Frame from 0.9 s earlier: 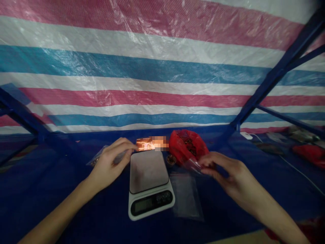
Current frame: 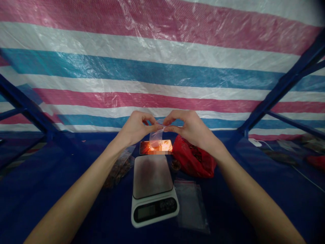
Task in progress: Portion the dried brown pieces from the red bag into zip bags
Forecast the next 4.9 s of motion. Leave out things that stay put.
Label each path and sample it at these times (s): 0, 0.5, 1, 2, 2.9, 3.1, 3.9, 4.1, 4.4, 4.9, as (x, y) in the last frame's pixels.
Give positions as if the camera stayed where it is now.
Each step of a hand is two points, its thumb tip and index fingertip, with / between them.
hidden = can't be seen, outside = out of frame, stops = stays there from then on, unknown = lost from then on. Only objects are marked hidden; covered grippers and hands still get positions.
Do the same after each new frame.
clear zip bag: (157, 134) (159, 131) (159, 123) (151, 130) hidden hidden hidden hidden (144, 142) (143, 156)
left hand: (165, 127)/(159, 128) (154, 129)/(164, 128) (164, 125)/(165, 129) (160, 129)/(165, 129) (160, 139)/(160, 135) (159, 141)/(160, 137) (160, 143)/(159, 138) (159, 139)/(157, 138) (148, 143)/(152, 140) (145, 156)/(148, 155)
right hand: (165, 127)/(164, 126) (165, 127)/(160, 130) (165, 121)/(162, 121) (160, 128)/(154, 129) (146, 149)/(154, 148) (146, 151)/(155, 152) (145, 153)/(154, 154) (152, 143)/(155, 150) (176, 153)/(174, 150) (173, 170)/(173, 163)

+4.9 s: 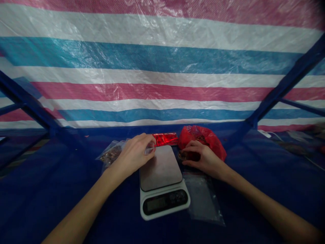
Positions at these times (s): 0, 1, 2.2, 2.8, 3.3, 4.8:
clear zip bag: (149, 148) (151, 150) (147, 149) (170, 165) (171, 163) (176, 174)
small clear plastic cup: (182, 157) (163, 146) (180, 155) hidden hidden hidden
left hand: (151, 148)/(154, 147) (156, 152)/(159, 146) (157, 135)/(150, 137) (176, 148)/(170, 153) (168, 146)/(169, 149) (180, 156)/(175, 163)
right hand: (181, 162)/(181, 155) (158, 155)/(160, 144) (181, 161)/(184, 160) (174, 144)/(177, 156) (181, 145)/(184, 157) (176, 156)/(178, 168)

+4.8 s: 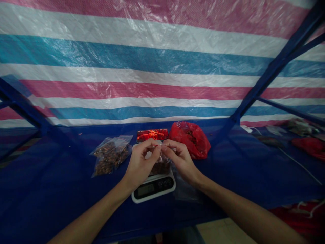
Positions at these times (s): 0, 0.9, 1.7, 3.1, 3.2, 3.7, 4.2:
clear zip bag: (159, 159) (132, 132) (119, 132) stops
left hand: (166, 146)/(161, 153) (128, 121)/(131, 125) (114, 130)/(111, 127) (142, 182)/(150, 141) (143, 182)/(151, 141) (119, 138)/(124, 126) (116, 137)/(123, 130)
right hand: (161, 146)/(164, 157) (188, 120)/(184, 128) (193, 141)/(182, 140) (191, 139)/(184, 140) (189, 138)/(187, 142) (185, 145)/(176, 142) (190, 142)/(181, 144)

